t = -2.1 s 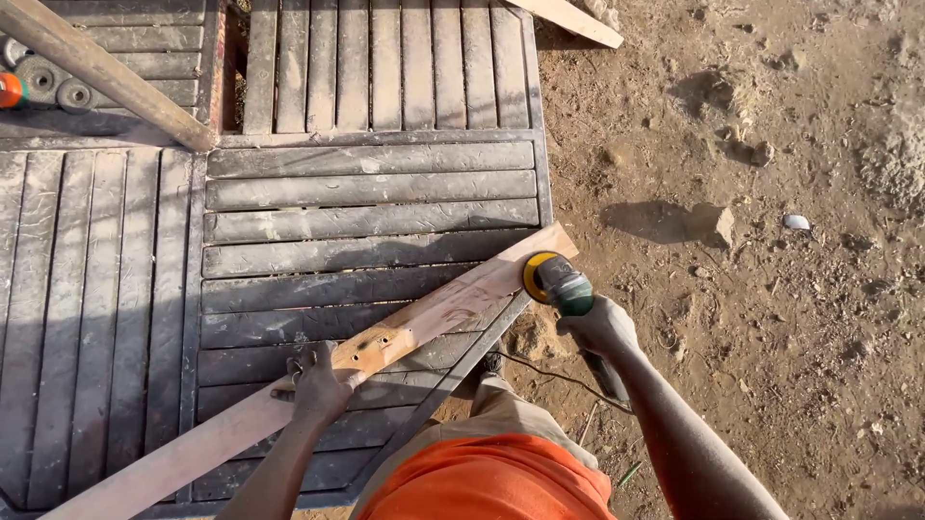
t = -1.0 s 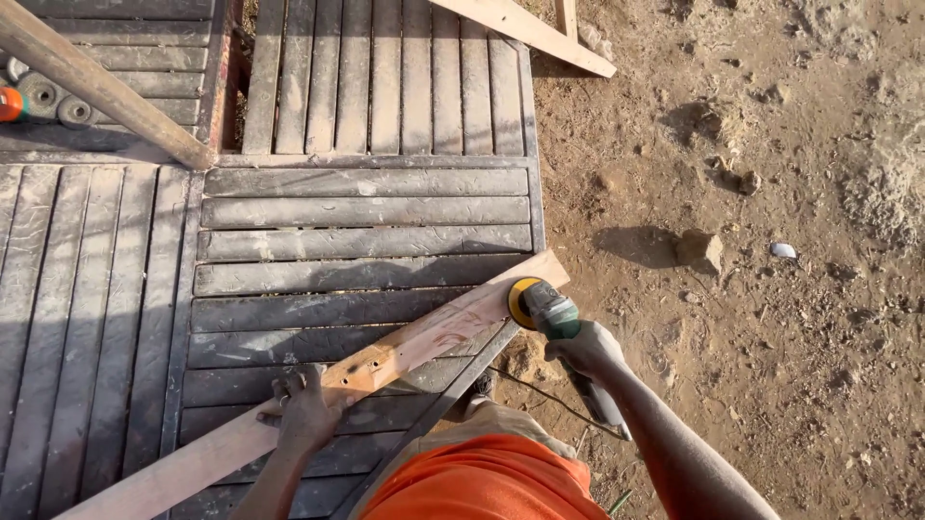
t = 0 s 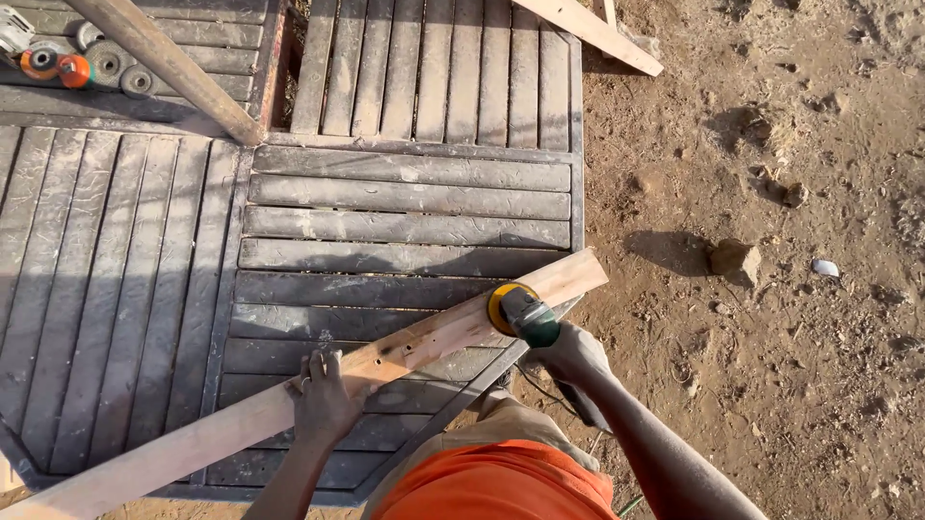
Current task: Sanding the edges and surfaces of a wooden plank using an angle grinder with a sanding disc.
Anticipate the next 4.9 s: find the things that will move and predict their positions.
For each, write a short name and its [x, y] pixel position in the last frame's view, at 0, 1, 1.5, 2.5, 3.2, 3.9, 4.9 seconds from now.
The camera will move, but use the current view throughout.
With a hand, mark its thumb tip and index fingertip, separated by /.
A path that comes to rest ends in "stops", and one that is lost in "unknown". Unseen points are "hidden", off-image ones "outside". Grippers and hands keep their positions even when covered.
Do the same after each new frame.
green angle grinder with yellow sanding disc: [542, 334] [507, 338] [398, 380] [453, 382] [479, 395] [543, 373] [491, 392]
long wooden plank with drilled holes: [289, 404] [240, 422] [257, 419] [243, 423] [245, 422] [270, 411] [277, 409]
left hand: [372, 384]/[329, 353] [255, 410]/[226, 395] [264, 410]/[237, 396] [253, 412]/[239, 391] [250, 416]/[235, 394] [246, 423]/[238, 397] [242, 421]/[228, 400]
right hand: [529, 364]/[551, 342] [485, 371]/[512, 349] [402, 402]/[423, 378] [430, 414]/[457, 393] [451, 428]/[484, 402] [512, 402]/[544, 383] [479, 417]/[499, 397]

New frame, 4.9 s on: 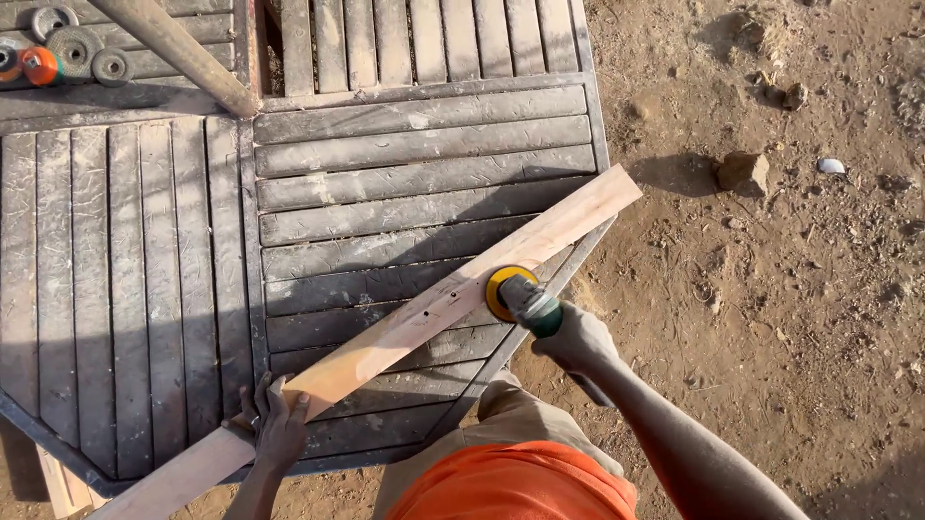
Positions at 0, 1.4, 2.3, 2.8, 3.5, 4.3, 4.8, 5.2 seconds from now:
green angle grinder with yellow sanding disc: [546, 319] [499, 346] [593, 233] [528, 288] [549, 275] [638, 235] [655, 238] [618, 267]
long wooden plank with drilled holes: [330, 380] [326, 381] [327, 381] [334, 375] [341, 369] stops
left hand: [300, 396]/[280, 379] [299, 390]/[270, 384] [422, 368]/[376, 309] [407, 363]/[374, 310] stops
right hand: [540, 344]/[554, 323] [504, 366]/[518, 339] [575, 266]/[597, 250] [540, 310]/[548, 281] [551, 300]/[563, 278] [609, 263]/[627, 256] [621, 266]/[636, 264] [598, 294]/[611, 283]

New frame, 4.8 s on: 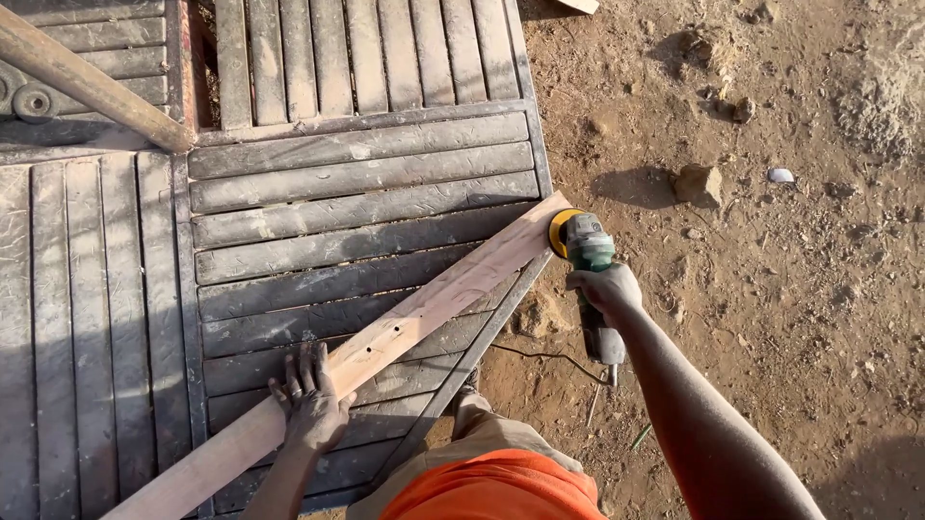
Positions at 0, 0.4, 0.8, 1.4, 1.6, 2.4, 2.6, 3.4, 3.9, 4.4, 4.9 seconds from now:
green angle grinder with yellow sanding disc: [593, 266] [560, 295] [502, 343] [533, 290] [398, 401] [367, 383] [267, 472] [275, 482] [403, 392] [389, 365] [332, 399]
long wooden plank with drilled holes: [286, 409] [285, 410] [286, 410] [256, 432] [214, 463] [263, 425] [277, 414] [304, 387] [311, 379] [299, 390] [311, 385]
left hand: [354, 397]/[318, 347] [355, 395]/[317, 347] [350, 396]/[314, 347] [330, 436]/[274, 381] outside/[150, 472] outside/[94, 515] outside/[149, 474] [206, 501]/[165, 454] [210, 499]/[170, 453] [223, 478]/[170, 444] [226, 477]/[175, 441]
right hand: [561, 295]/[577, 292] [540, 324]/[555, 311] [502, 368]/[516, 343] [509, 323]/[535, 306] [391, 430]/[417, 395] [348, 424]/[387, 390] [278, 494]/[299, 448] [289, 499]/[303, 455] [385, 433]/[416, 398] [375, 402]/[399, 368] [343, 420]/[358, 384]

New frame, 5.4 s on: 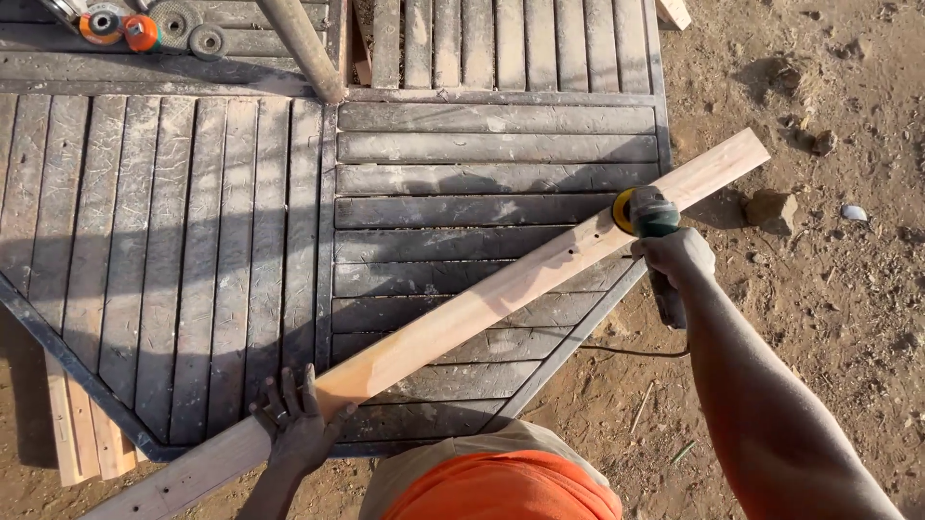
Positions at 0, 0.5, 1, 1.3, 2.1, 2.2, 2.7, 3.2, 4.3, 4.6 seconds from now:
green angle grinder with yellow sanding disc: [656, 235] [490, 369] [618, 283] [490, 379] [500, 367] [550, 314] [622, 284] [699, 247] [468, 372] [440, 376]
long wooden plank with drilled holes: [434, 334] [443, 325] [442, 328] [440, 328] [442, 329] [446, 326] [452, 323] [452, 319] [430, 335] [409, 345]
left hand: [351, 405]/[305, 367] [350, 405]/[305, 369] [351, 403]/[306, 368] [349, 404]/[305, 369] [348, 401]/[305, 370] [349, 399]/[305, 369] [351, 404]/[304, 366] [346, 398]/[302, 368] [346, 420]/[296, 371] [248, 483]/[189, 429]
right hand: [624, 262]/[654, 254] [507, 389]/[514, 358] [593, 312]/[607, 303] [503, 404]/[507, 372] [511, 393]/[518, 359] [550, 346]/[557, 320] [609, 311]/[619, 299] [662, 270]/[673, 266] [466, 404]/[486, 378] [425, 414]/[450, 387]

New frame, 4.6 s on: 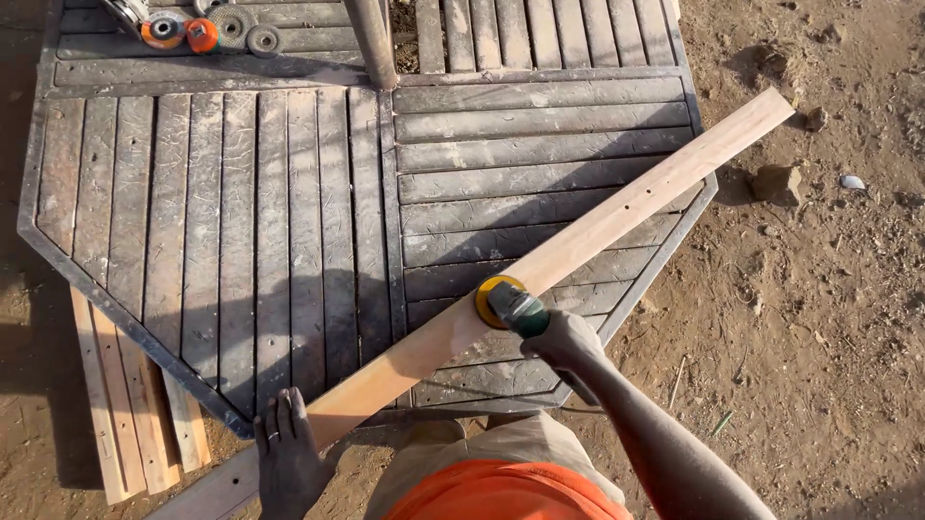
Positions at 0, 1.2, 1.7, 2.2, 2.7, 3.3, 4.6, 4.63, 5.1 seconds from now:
green angle grinder with yellow sanding disc: [532, 321] [507, 355] [630, 284] [509, 372] [554, 359] [642, 279] [416, 424] [404, 433] [475, 380]
long wooden plank with drilled holes: [491, 300] [551, 270] [568, 256] [564, 260] [564, 259] [565, 258] [548, 275] [545, 274] [558, 267]
left hand: [353, 441]/[295, 390] [421, 419]/[374, 373] [400, 420]/[368, 372] [394, 419]/[367, 366] [400, 419]/[366, 366] [403, 421]/[366, 366] [279, 426]/[266, 424] [262, 434]/[250, 438] [208, 467]/[236, 478]
right hand: [525, 355]/[539, 333] [507, 384]/[525, 354] [600, 315]/[623, 304] [510, 398]/[523, 371] [552, 384]/[569, 358] [615, 311]/[637, 299] [421, 456]/[436, 420] [409, 467]/[426, 431] [450, 418]/[479, 396]

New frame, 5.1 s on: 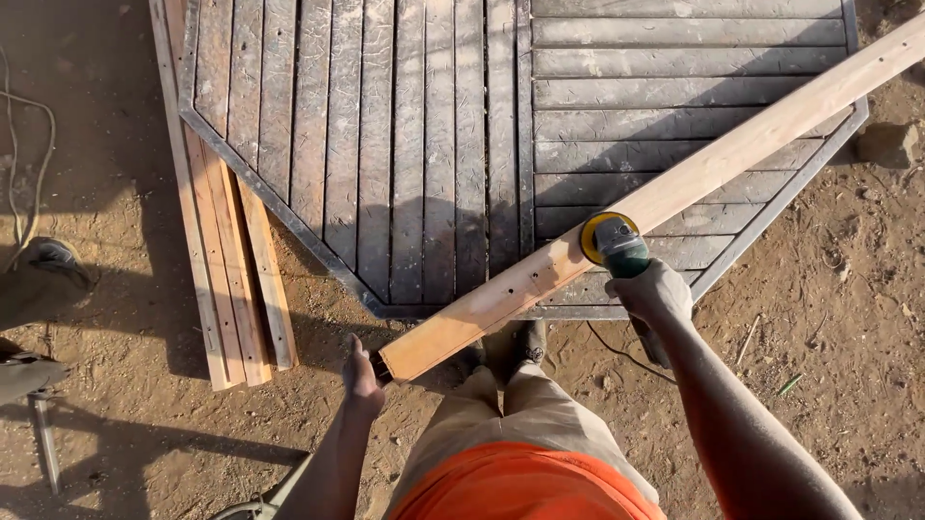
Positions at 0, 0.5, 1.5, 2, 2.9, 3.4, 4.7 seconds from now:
green angle grinder with yellow sanding disc: [629, 263] [480, 352] [621, 303] [492, 381] [468, 360] [446, 364] [485, 320]
long wooden plank with drilled holes: [708, 168] [680, 181] [695, 176] [698, 179] [651, 201] [614, 221] [640, 201]
left hand: [354, 333]/[368, 352] [328, 336]/[375, 348] [328, 332]/[354, 351] [332, 334]/[374, 344] [313, 340]/[364, 350] [310, 338]/[377, 342] [313, 349]/[376, 342]
right hand: [605, 295]/[627, 281] [498, 372]/[504, 345] [606, 335]/[621, 314] [505, 395]/[517, 369] [476, 389]/[486, 353] [458, 384]/[466, 355] [486, 356]/[506, 332]

